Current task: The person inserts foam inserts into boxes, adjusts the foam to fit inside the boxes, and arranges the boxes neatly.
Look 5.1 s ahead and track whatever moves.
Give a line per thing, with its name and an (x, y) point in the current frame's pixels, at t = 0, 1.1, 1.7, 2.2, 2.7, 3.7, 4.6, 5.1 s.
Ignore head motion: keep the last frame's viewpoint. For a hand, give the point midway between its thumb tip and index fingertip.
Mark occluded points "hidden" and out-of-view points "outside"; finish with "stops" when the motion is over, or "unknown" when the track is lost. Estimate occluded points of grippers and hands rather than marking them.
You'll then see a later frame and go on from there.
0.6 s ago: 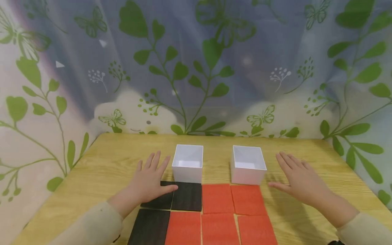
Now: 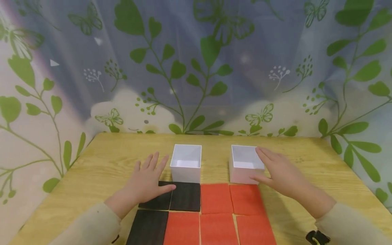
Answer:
right hand: (250, 160) (219, 156) (211, 155) (203, 153) (197, 153) stops

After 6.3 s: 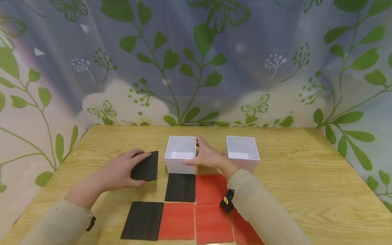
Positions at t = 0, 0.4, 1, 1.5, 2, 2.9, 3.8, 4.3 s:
black foam square: (145, 167) (150, 166) (159, 164) (164, 162) (165, 160) (174, 152) (180, 149) (182, 147)
left hand: (152, 165) (157, 165) (165, 163) (171, 163) (173, 166) (182, 160) (188, 156) (190, 155)

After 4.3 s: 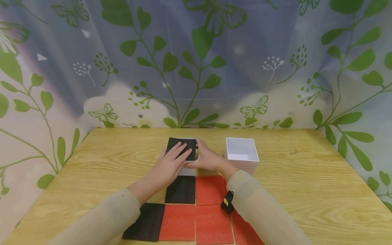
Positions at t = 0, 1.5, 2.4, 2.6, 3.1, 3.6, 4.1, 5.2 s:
left hand: (189, 156) (192, 166) (191, 167) (190, 167) (185, 161) (171, 166) (173, 165) (171, 144)

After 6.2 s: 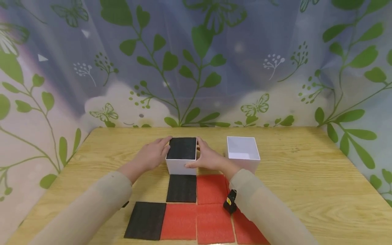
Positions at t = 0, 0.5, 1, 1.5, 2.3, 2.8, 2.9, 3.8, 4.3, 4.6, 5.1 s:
left hand: (173, 140) (173, 140) (190, 139) (191, 140) unknown

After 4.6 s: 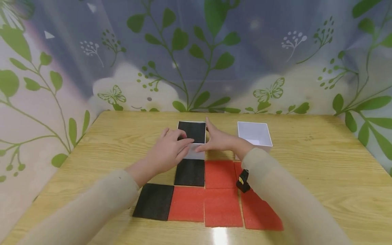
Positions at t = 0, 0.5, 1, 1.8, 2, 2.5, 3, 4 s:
left hand: (192, 143) (198, 147) (202, 145) (202, 131) (196, 127) (184, 126) (180, 128) (182, 130)

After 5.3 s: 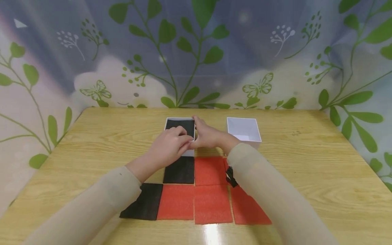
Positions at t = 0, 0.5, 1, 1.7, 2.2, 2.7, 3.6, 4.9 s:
left hand: (192, 141) (172, 142) (171, 146) (174, 125) (184, 126) (193, 128) (177, 138) (181, 136)

